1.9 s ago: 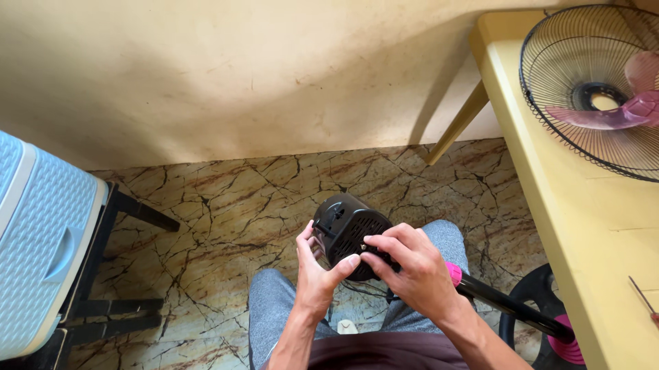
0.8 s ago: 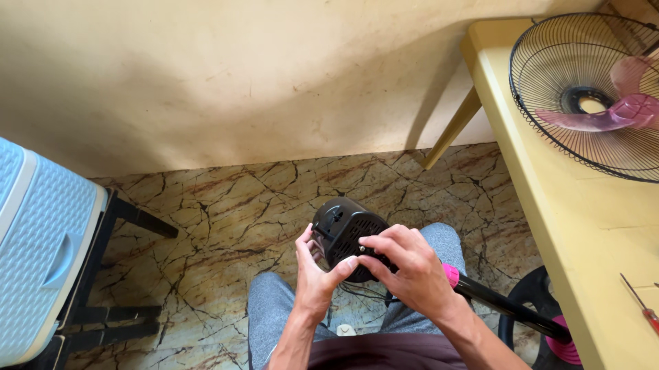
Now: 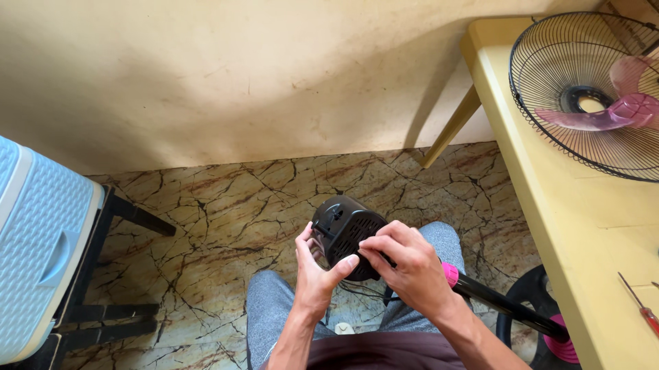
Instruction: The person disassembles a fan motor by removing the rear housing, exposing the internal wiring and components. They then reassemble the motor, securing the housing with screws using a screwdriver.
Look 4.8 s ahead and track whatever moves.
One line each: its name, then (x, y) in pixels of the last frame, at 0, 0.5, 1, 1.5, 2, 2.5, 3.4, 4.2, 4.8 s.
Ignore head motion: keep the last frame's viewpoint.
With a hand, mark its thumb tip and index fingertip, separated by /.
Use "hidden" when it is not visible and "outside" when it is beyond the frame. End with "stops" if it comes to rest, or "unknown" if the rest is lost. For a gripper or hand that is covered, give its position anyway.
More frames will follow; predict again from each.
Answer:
black fan motor on stand with pink collars: (347, 233) (354, 238) (356, 236) (355, 237) (352, 234) (351, 233) (350, 237) (359, 240) (358, 242)
right hand: (366, 254)/(369, 245) (398, 240)/(384, 231) (394, 251)/(386, 216) (377, 253)/(391, 205) (373, 255)/(371, 244) (369, 254)/(371, 246) (374, 260)/(385, 234) (520, 265)/(524, 257) (627, 311)/(649, 298)

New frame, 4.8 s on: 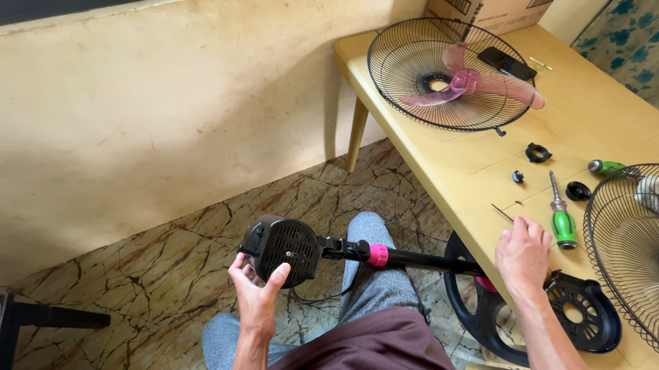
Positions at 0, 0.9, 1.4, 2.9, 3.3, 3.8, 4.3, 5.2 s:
small red-handled screwdriver: (508, 217) (333, 247) (308, 254) (291, 249) (278, 255) (271, 256) (279, 256) (289, 249)
small silver screw: (288, 254) (290, 253) (278, 252) (272, 253) stops
right hand: (506, 234)/(516, 218) (343, 257)/(338, 249) (325, 262)/(322, 252) (313, 261)/(303, 248) (315, 275)/(292, 258) (297, 273)/(284, 247) (293, 265)/(285, 242) (293, 267)/(299, 246)

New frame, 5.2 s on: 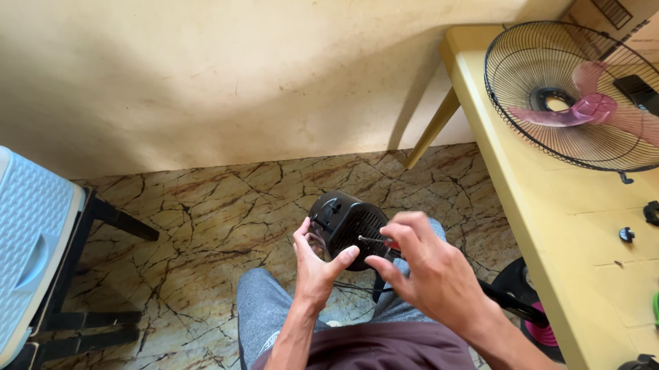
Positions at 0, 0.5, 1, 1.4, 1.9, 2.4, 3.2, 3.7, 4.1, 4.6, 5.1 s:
small red-handled screwdriver: (389, 244) (371, 245) (379, 244) (375, 242) (389, 248) (379, 246) (380, 246) (395, 253) (409, 255) (409, 235) (392, 224)
left hand: (355, 252)/(306, 220) (354, 251)/(307, 220) (355, 251)/(306, 219) (357, 250)/(304, 220) (359, 251)/(305, 220) (358, 251)/(306, 219) (360, 251)/(305, 219) (360, 253)/(305, 220) (359, 254)/(305, 220) (357, 255)/(306, 221) (346, 249)/(290, 210)
right hand: (378, 260)/(391, 240) (379, 261)/(374, 247) (375, 259)/(383, 240) (384, 266)/(386, 248) (376, 256)/(390, 240) (385, 267)/(386, 249) (380, 266)/(388, 249) (380, 261)/(404, 256) (390, 250)/(420, 263) (415, 228)/(414, 236) (399, 216)/(395, 221)

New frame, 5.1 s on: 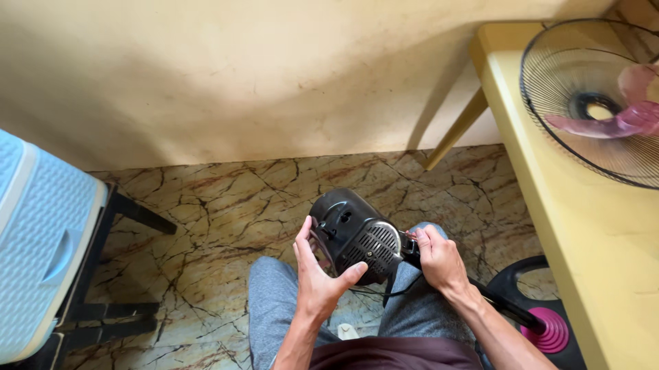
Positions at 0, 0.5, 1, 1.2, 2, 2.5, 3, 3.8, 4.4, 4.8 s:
black fan motor on stand with pink collars: (355, 234) (329, 217) (311, 210) (310, 214) (362, 225) (390, 205) (432, 227) (446, 240) (423, 242) (421, 235)
small red-handled screwdriver: (412, 236) (377, 208) (347, 190) (344, 190) hidden hidden (438, 259) (476, 282) (435, 269) (443, 298)
left hand: (364, 266)/(306, 219) (344, 254)/(270, 202) (330, 243)/(252, 194) (330, 246)/(254, 196) (371, 257)/(325, 194) (402, 243)/(367, 173) (432, 270)/(401, 202) (449, 280)/(414, 216) (414, 285)/(391, 214) (422, 276)/(386, 206)
right hand: (420, 229)/(415, 233) (381, 202)/(380, 210) (352, 181)/(349, 191) (349, 182)/(345, 190) (364, 218)/(369, 214) (392, 227)/(403, 220) (441, 257)/(434, 257) (482, 278)/(467, 273) (444, 260)/(429, 258) (450, 303)/(434, 301)

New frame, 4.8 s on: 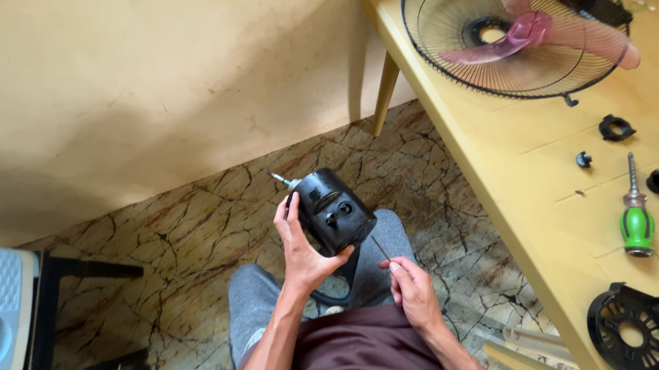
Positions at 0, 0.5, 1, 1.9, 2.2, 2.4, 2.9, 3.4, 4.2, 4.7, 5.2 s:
black fan motor on stand with pink collars: (334, 211) (327, 208) (332, 210) (335, 213) (341, 217) (347, 219) (349, 216) (349, 216) (349, 216) (352, 217) (340, 214)
small red-handled screwdriver: (389, 261) (376, 260) (375, 263) (424, 250) (475, 216) (492, 213) (555, 188) (563, 196) stops
large green-handled screwdriver: (635, 210) (635, 210) (635, 210) (635, 210) (635, 210) (635, 210) (635, 210) (635, 210) (622, 193) (518, 228) (421, 285)
left hand: (352, 249)/(293, 194) (345, 246)/(287, 189) (350, 252)/(294, 195) (352, 254)/(297, 195) (364, 252)/(307, 202) (372, 259)/(314, 203) (413, 257)/(403, 213) (448, 258)/(450, 213) (419, 256)/(417, 212) (378, 249)/(322, 195) (354, 246)/(306, 183)
right hand: (394, 264)/(382, 266) (379, 261)/(369, 265) (381, 270)/(373, 268) (425, 249)/(416, 245) (467, 220)/(474, 211) (486, 222)/(495, 212) (548, 210)/(547, 193) (581, 211)/(601, 194) (600, 214)/(614, 194) (508, 240)/(510, 216) (422, 283)/(408, 273)

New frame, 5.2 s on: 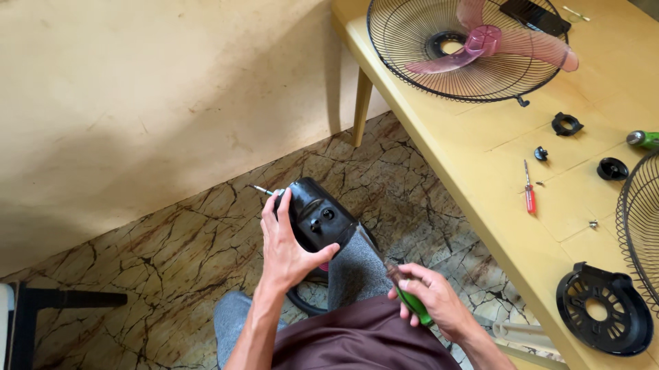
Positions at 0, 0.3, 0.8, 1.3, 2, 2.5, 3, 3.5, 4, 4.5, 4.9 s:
black fan motor on stand with pink collars: (319, 217) (302, 212) (295, 196) (294, 197) (292, 196) (293, 196) (293, 197) (297, 199) (296, 196) stops
large green-handled screwdriver: (401, 282) (371, 286) (355, 273) (350, 269) (349, 270) (354, 270) (359, 264) (360, 270) (360, 266) (358, 263) (365, 259)
left hand: (336, 248)/(286, 189) (315, 240)/(269, 182) (303, 222)/(260, 165) (304, 224)/(263, 167) (304, 223)/(262, 167) (305, 223)/(263, 167) (306, 224)/(263, 166) stops
right hand: (404, 281)/(391, 273) (376, 288)/(364, 279) (363, 270)/(354, 262) (360, 267)/(349, 261) (359, 267)/(350, 261) (371, 263)/(351, 263) (374, 255)/(357, 273) (366, 251)/(351, 278) (368, 257)/(358, 264) (362, 284)/(374, 262) (376, 277)/(389, 259)

